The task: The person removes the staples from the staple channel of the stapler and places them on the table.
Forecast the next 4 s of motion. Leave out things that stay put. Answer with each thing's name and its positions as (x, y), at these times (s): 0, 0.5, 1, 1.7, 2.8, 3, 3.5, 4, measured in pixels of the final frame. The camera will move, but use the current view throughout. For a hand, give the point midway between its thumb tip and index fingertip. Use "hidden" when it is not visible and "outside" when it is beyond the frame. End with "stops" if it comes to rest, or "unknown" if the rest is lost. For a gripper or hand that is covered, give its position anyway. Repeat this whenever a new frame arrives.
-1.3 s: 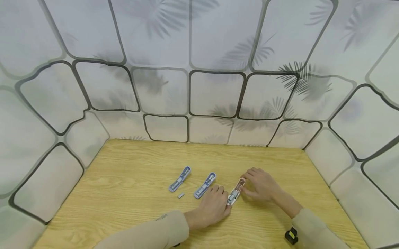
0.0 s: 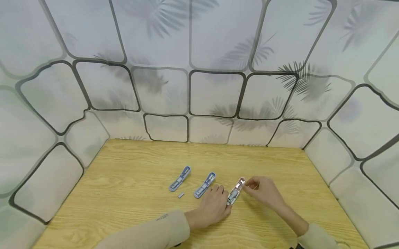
silver strip of staples: hidden hidden hidden hidden (240, 196) (244, 200) (244, 205) (244, 207)
right hand: (243, 187) (235, 194) (233, 196) (232, 198) (241, 197) (245, 198) (245, 203) (244, 204)

